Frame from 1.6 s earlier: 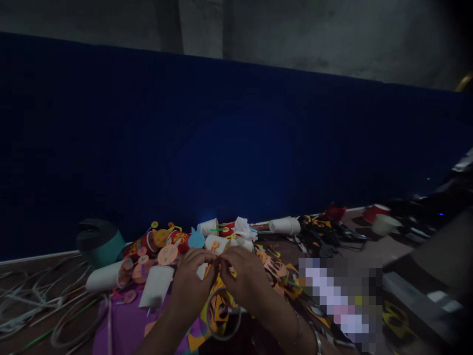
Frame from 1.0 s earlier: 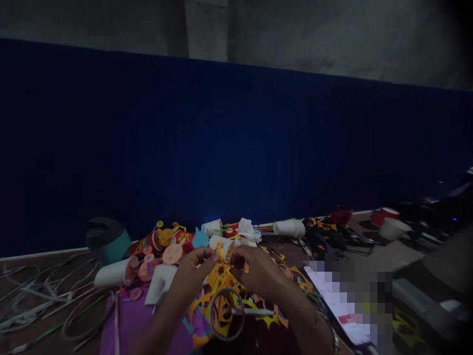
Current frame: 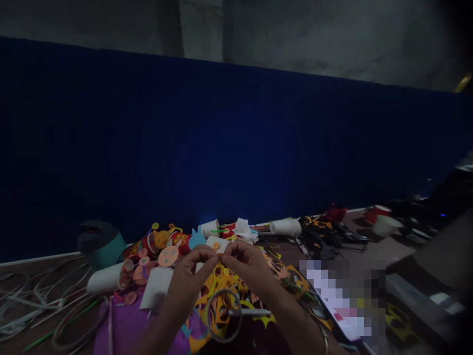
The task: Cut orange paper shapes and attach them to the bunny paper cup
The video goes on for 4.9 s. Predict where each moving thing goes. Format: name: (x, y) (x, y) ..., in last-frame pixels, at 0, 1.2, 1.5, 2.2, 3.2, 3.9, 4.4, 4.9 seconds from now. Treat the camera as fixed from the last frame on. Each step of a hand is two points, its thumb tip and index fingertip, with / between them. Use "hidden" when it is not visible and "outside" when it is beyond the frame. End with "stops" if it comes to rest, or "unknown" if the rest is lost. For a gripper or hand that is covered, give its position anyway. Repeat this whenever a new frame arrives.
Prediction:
white paper cup with blue bunny: (200, 258) (205, 254) (211, 262) (230, 290) (231, 291) (232, 292) (225, 262) (230, 272)
small orange paper cutout: (220, 256) (240, 236) (234, 244) (234, 253) (234, 256) (236, 256) hidden hidden
left hand: (217, 257)/(217, 263) (203, 265)/(197, 237) unknown
right hand: (222, 257)/(224, 256) (247, 237)/(245, 236) (243, 243)/(240, 246) (242, 252)/(238, 254) (242, 250)/(239, 240) (240, 254)/(239, 260) (259, 224)/(257, 217) (240, 248)/(239, 248)

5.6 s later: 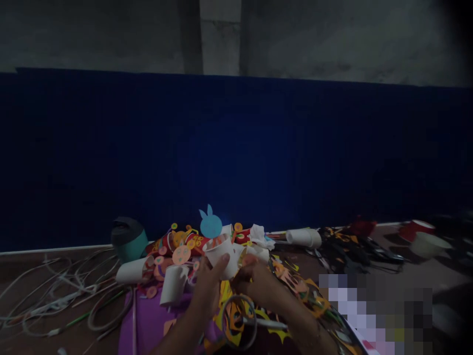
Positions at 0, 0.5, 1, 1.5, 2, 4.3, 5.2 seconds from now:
white paper cup with blue bunny: (221, 257) (222, 258) (222, 258) (240, 274) (238, 269) (214, 243) (226, 251)
left hand: (226, 253)/(220, 240) (229, 255)/(221, 240) (232, 258)/(223, 240) (247, 290)/(243, 253) (254, 284)/(246, 255) (220, 240)/(217, 232) (231, 253)/(227, 239)
right hand: (238, 288)/(236, 295) (236, 287)/(232, 293) (234, 293)/(231, 298) (255, 246)/(248, 245) (254, 254)/(253, 257) unknown

